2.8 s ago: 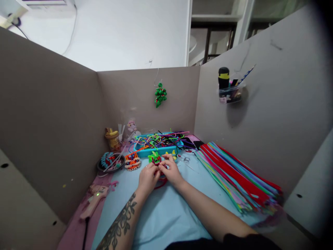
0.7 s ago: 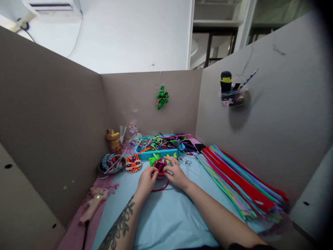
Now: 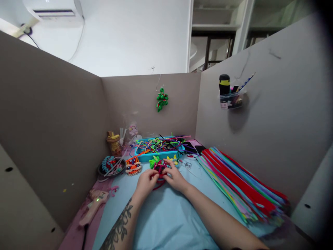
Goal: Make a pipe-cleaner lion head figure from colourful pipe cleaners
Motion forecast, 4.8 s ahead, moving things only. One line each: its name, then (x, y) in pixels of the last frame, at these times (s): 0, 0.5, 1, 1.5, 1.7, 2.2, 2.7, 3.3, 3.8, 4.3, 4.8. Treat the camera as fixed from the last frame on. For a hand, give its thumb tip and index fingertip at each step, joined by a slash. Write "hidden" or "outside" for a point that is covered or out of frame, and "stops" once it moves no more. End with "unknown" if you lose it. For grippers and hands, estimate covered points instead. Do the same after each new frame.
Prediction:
red woven pipe-cleaner lion head: (161, 172) (161, 175) (161, 174) (161, 172) (161, 173) (162, 175) (160, 174) (161, 172) (161, 171) (168, 170) (164, 171)
left hand: (158, 175)/(159, 175) (157, 173)/(157, 176) (158, 174)/(157, 175) (159, 176)/(160, 177) (157, 175)/(157, 176) (158, 176)/(159, 177) (156, 173)/(156, 177) (158, 174)/(159, 177) (156, 174)/(156, 173) (143, 168)/(143, 168) (159, 175)/(160, 171)
right hand: (164, 175)/(162, 176) (165, 172)/(164, 170) (164, 171)/(166, 174) (163, 172)/(165, 175) (163, 172)/(165, 175) (165, 173)/(166, 176) (164, 174)/(160, 172) (160, 175)/(160, 175) (162, 174)/(161, 176) (170, 169)/(169, 171) (165, 173)/(163, 174)

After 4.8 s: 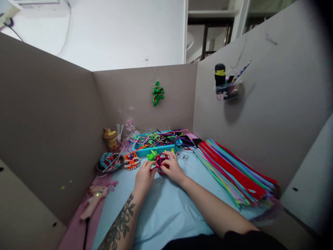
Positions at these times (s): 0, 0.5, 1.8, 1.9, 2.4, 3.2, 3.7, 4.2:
red woven pipe-cleaner lion head: (161, 165) (157, 171) (159, 165) (159, 165) (159, 164) (159, 164) (159, 165) (158, 166)
left hand: (156, 168)/(157, 164) (154, 168)/(154, 169) (157, 171)/(158, 170) (158, 171)/(159, 170) (158, 171)/(159, 171) (159, 172)/(162, 172) (160, 173)/(162, 172) (156, 170)/(155, 167)
right hand: (162, 166)/(161, 168) (159, 172)/(158, 175) (162, 168)/(158, 171) (162, 168)/(159, 170) (163, 168)/(160, 168) (161, 170)/(159, 170) (160, 164)/(158, 166) (162, 165)/(162, 165)

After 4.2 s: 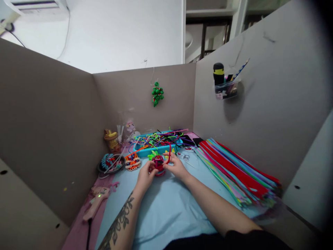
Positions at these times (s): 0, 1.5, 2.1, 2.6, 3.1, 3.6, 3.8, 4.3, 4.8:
left hand: (157, 171)/(156, 167) (153, 166)/(152, 170) (153, 165)/(153, 169) (155, 167)/(155, 171) (154, 166)/(155, 163) (158, 167)/(157, 170) stops
right hand: (163, 165)/(163, 165) (160, 174)/(159, 174) (165, 164)/(163, 160) (163, 166)/(163, 167) (164, 166)/(163, 168) (164, 164)/(164, 165) (164, 164)/(164, 165) (167, 164)/(164, 158) (162, 167)/(162, 169)

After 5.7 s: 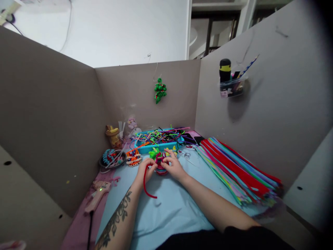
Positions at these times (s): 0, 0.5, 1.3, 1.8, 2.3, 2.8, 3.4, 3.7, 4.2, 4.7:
left hand: (157, 164)/(156, 167) (156, 164)/(156, 166) (158, 169)/(155, 169) (159, 168)/(158, 164) (157, 167)/(153, 160) (157, 165)/(151, 159) (158, 166)/(152, 160) (159, 167)/(154, 161) (160, 167)/(153, 162) (157, 166)/(151, 164)
right hand: (162, 164)/(163, 166) (163, 164)/(165, 166) (164, 163)/(165, 165) (162, 167)/(162, 167) (164, 162)/(164, 162) (166, 159)/(164, 158) (163, 165)/(160, 165) (161, 165)/(160, 166) (161, 166)/(159, 168) (161, 167)/(159, 169)

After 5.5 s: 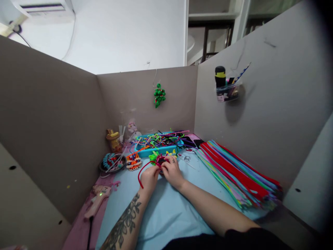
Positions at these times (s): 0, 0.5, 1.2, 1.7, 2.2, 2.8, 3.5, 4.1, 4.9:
left hand: (160, 170)/(162, 169) (160, 172)/(161, 173) (160, 172)/(159, 172) (158, 170)/(155, 171) (157, 172)/(157, 173) (155, 172)/(153, 171) (154, 169)/(153, 169) (155, 167)/(157, 167) (154, 166)/(156, 164)
right hand: (163, 166)/(161, 168) (163, 168)/(161, 170) (163, 168)/(162, 167) (162, 168)/(159, 168) (161, 164)/(160, 162) (164, 163)/(162, 160) (161, 169)/(160, 169) (159, 173)/(158, 172) (162, 169)/(161, 169)

